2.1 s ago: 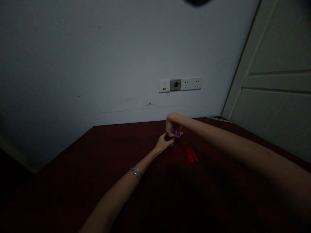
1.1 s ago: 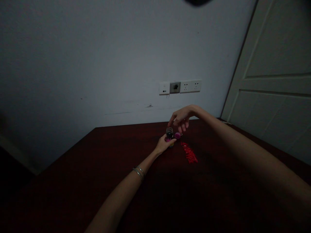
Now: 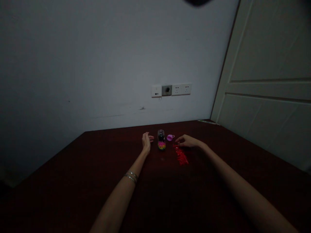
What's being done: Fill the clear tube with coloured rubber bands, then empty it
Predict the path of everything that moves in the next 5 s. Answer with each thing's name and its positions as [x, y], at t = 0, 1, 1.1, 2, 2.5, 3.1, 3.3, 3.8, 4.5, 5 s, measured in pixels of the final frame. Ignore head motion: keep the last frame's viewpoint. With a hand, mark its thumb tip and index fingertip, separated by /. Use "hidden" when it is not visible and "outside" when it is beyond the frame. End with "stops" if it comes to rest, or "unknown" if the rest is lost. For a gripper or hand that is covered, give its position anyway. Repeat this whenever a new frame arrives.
small bunch of red rubber bands: [177, 148] [176, 148] [176, 148] [173, 135] [166, 131] [164, 132] [164, 132] [164, 132] hidden hidden
left hand: [147, 132]/[150, 133] [150, 132]/[152, 133] [153, 133]/[154, 133] [164, 141]/[167, 137] [167, 140]/[170, 135] [166, 140]/[169, 136] [166, 140]/[169, 136] [166, 142]/[169, 132] [185, 146]/[189, 146] [178, 153]/[180, 155]
right hand: [179, 146]/[175, 143] [180, 146]/[176, 148] [180, 147]/[177, 149] [176, 135]/[175, 136] [168, 129]/[167, 131] [165, 131]/[163, 132] [166, 130]/[163, 132] [171, 124]/[167, 125] [188, 143]/[185, 143] [188, 144]/[185, 144]

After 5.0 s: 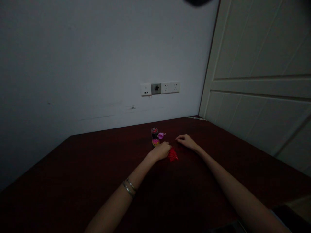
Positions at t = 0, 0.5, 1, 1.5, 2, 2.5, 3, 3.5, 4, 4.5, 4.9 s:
small bunch of red rubber bands: [171, 150] [172, 149] [171, 148] [171, 145] [154, 125] [155, 127] [155, 129] [155, 130] [155, 131] [155, 131] hidden
left hand: [169, 150]/[170, 152] [169, 151]/[172, 152] [170, 149]/[173, 148] [170, 145]/[173, 145] [153, 126]/[156, 126] [154, 127]/[157, 128] [154, 129]/[157, 128] [155, 129]/[157, 131] [154, 127]/[156, 128] [147, 122]/[149, 125] [143, 133]/[145, 136]
right hand: [178, 141]/[175, 141] [178, 141]/[175, 141] [178, 141]/[175, 141] [178, 141]/[175, 142] [178, 141]/[175, 142] [178, 141]/[175, 142] [178, 142]/[175, 142] [178, 142]/[175, 142] [178, 142]/[175, 142] [175, 144]/[173, 143] [173, 152]/[170, 150]

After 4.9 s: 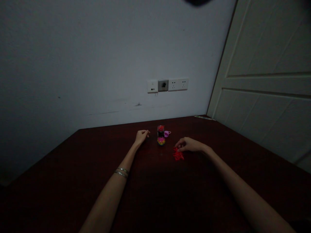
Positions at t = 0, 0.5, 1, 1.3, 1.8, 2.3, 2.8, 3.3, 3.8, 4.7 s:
small bunch of red rubber bands: [176, 150] [175, 148] [175, 146] [175, 136] [161, 126] [161, 129] [160, 130] [160, 129] [160, 129] hidden
left hand: [148, 130]/[150, 133] [148, 133]/[150, 136] [149, 134]/[150, 137] [151, 132]/[152, 128] [163, 139]/[164, 129] [163, 139]/[165, 132] [163, 139]/[166, 132] [163, 139]/[165, 132] [153, 117]/[150, 110] [177, 160]/[181, 156]
right hand: [178, 151]/[175, 148] [177, 149]/[176, 149] [176, 146]/[176, 147] [176, 138]/[175, 138] [163, 126]/[162, 126] [160, 134]/[162, 131] [161, 136]/[163, 132] [163, 127]/[161, 129] [180, 132]/[179, 134] [185, 140]/[183, 141]

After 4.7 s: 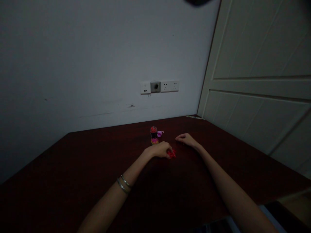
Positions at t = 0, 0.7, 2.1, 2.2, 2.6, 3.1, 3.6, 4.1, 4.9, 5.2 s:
small bunch of red rubber bands: [171, 155] [171, 154] [154, 128] [154, 128] [154, 128] [154, 130] [154, 129] [154, 129] hidden hidden
left hand: [170, 159]/[173, 155] [169, 155]/[170, 156] [154, 127]/[156, 128] [154, 128]/[156, 128] [153, 127]/[155, 127] [154, 129]/[156, 130] [154, 126]/[154, 127] [151, 131]/[152, 132] outside outside
right hand: [177, 140]/[176, 140] [176, 140]/[175, 140] [177, 140]/[175, 141] [177, 140]/[175, 141] [176, 141]/[175, 141] [177, 141]/[175, 141] [177, 141]/[175, 141] [177, 140]/[175, 141] [171, 138]/[169, 134] [170, 138]/[168, 135]

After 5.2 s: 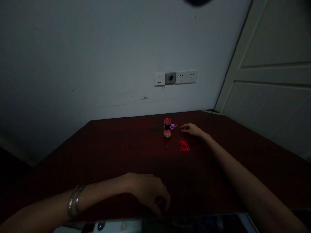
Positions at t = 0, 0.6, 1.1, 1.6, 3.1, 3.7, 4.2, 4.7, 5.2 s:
left hand: [161, 221]/[165, 215] [166, 221]/[166, 214] [168, 204]/[167, 202] [167, 120]/[165, 122] [168, 127]/[165, 117] [172, 128]/[171, 125] [172, 128]/[170, 126] [173, 128]/[171, 124] [172, 131]/[170, 124]
right hand: [182, 131]/[180, 128] [184, 130]/[182, 131] [182, 127]/[181, 128] [171, 117]/[171, 118] [174, 118]/[169, 119] [170, 120]/[167, 122] [159, 120]/[162, 123] [157, 123]/[158, 123] [161, 112]/[160, 117]

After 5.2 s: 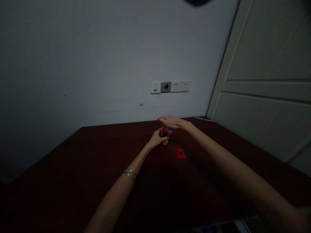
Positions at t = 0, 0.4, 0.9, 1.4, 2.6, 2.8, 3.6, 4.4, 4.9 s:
small bunch of red rubber bands: hidden hidden [179, 149] [177, 147] [171, 125] [165, 126] [164, 130] stops
left hand: [169, 138]/[167, 130] [169, 141]/[163, 125] [158, 135]/[156, 124] [152, 138]/[155, 135] [167, 136]/[166, 130] [167, 136]/[167, 131] stops
right hand: [159, 119]/[158, 124] [170, 117]/[166, 117] [181, 149]/[177, 145] [180, 148]/[179, 148] [171, 127]/[170, 128] [166, 125]/[165, 126] [165, 131]/[164, 129] [166, 125]/[165, 125] [183, 140]/[180, 140]

